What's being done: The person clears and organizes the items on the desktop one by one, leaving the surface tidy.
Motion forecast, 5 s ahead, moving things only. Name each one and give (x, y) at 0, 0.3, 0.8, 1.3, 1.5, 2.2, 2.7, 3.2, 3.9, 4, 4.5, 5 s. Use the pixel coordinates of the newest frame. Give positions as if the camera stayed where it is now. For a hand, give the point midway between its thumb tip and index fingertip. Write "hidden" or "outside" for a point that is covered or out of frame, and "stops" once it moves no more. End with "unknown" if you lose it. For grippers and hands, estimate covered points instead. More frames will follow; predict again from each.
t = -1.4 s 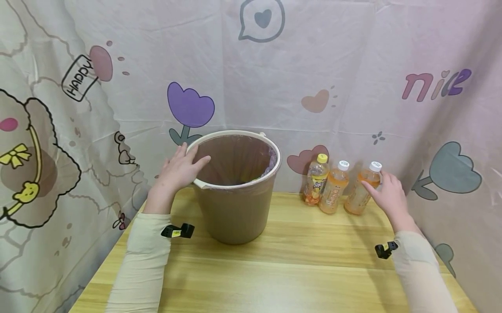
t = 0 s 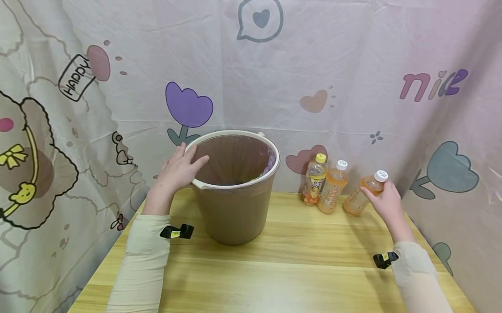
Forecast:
orange drink bottle with white cap: (363, 195) (364, 197) (365, 200) (367, 203) (365, 203) (358, 199) (346, 189) (325, 183) (302, 173) (298, 172) (288, 158) (282, 153)
right hand: (370, 183) (373, 187) (372, 192) (372, 197) (369, 199) (357, 196) (344, 189) (322, 180) (295, 175) (292, 175) (282, 169) (280, 166)

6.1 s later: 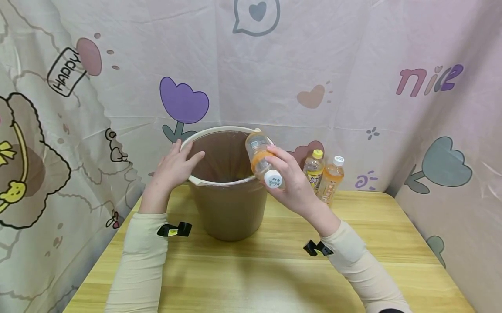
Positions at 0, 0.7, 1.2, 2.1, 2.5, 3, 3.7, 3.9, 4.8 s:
orange drink bottle with white cap: (261, 156) (259, 155) (253, 157) (227, 176) stops
right hand: (260, 170) (258, 171) (255, 173) (266, 179) (281, 182) (302, 186) (329, 188) (334, 187) (337, 172)

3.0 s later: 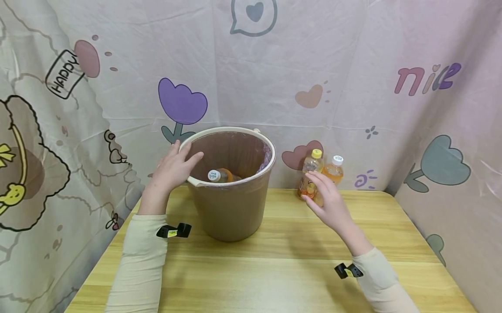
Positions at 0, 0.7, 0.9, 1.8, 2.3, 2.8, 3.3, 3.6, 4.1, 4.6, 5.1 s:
orange drink bottle with white cap: (332, 177) (332, 177) (332, 177) (332, 177) (328, 184) (329, 184) (329, 186) (330, 188) (330, 192) (326, 194) (321, 193)
right hand: (300, 186) (328, 188) (333, 186) (336, 172) (332, 168) (331, 169) (332, 172) (333, 176) (332, 184) (324, 189) (317, 191)

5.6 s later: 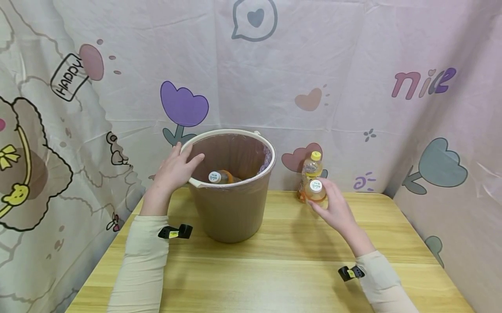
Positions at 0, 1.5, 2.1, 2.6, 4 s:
orange drink bottle with white cap: (315, 191) (302, 173) (291, 163) (285, 150) (260, 157)
right hand: (310, 192) (297, 174) (288, 167) (281, 159) (260, 166)

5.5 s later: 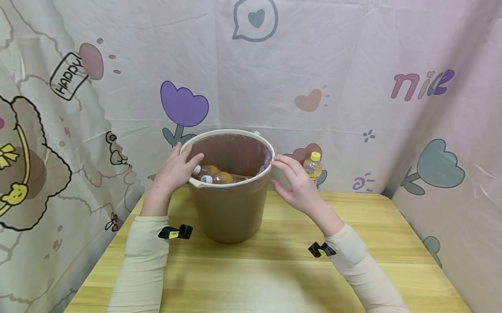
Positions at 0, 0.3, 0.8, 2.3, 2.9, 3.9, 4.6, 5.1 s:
iced tea bottle with yellow cap: (311, 174) (311, 174) (311, 174) (311, 174) (310, 177) (310, 179) (309, 184) (307, 188)
right hand: (268, 172) (278, 176) (297, 183) (313, 168) (310, 163) (310, 167) (306, 176) (301, 183)

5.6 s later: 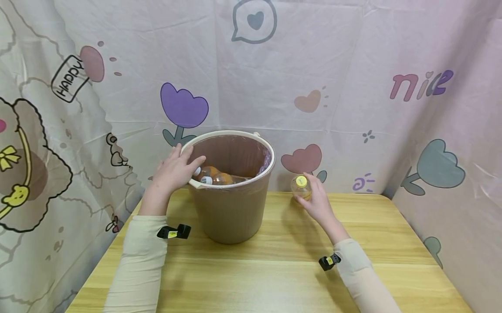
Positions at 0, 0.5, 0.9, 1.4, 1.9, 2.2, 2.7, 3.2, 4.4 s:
iced tea bottle with yellow cap: (301, 186) (298, 182) (299, 179) (299, 172) (298, 163) (295, 160) (286, 150) (274, 147) (259, 155)
right hand: (295, 186) (293, 181) (293, 177) (294, 171) (293, 163) (291, 158) (281, 150) (270, 146) (254, 159)

